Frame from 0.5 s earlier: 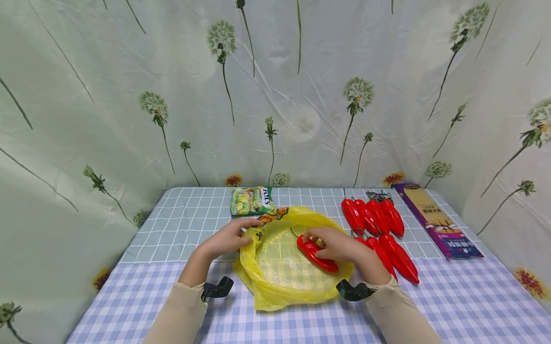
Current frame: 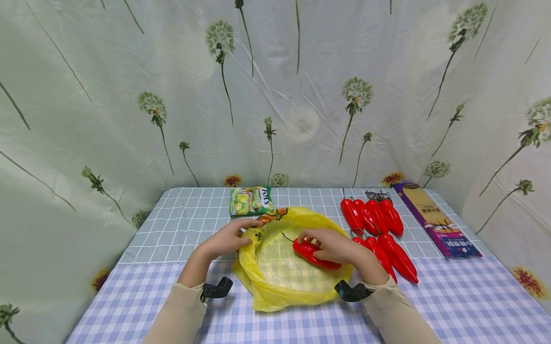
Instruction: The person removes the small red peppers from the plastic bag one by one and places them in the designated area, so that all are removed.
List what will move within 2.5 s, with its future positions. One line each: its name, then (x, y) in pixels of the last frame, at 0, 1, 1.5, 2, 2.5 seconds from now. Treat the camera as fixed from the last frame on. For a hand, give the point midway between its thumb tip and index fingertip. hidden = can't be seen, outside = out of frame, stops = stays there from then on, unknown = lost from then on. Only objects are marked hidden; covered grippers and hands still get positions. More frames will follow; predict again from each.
small red pepper: (314, 254) (329, 228) (353, 219) (377, 215) (395, 224)
right hand: (305, 251) (319, 220) (346, 209) (368, 206) (383, 213)

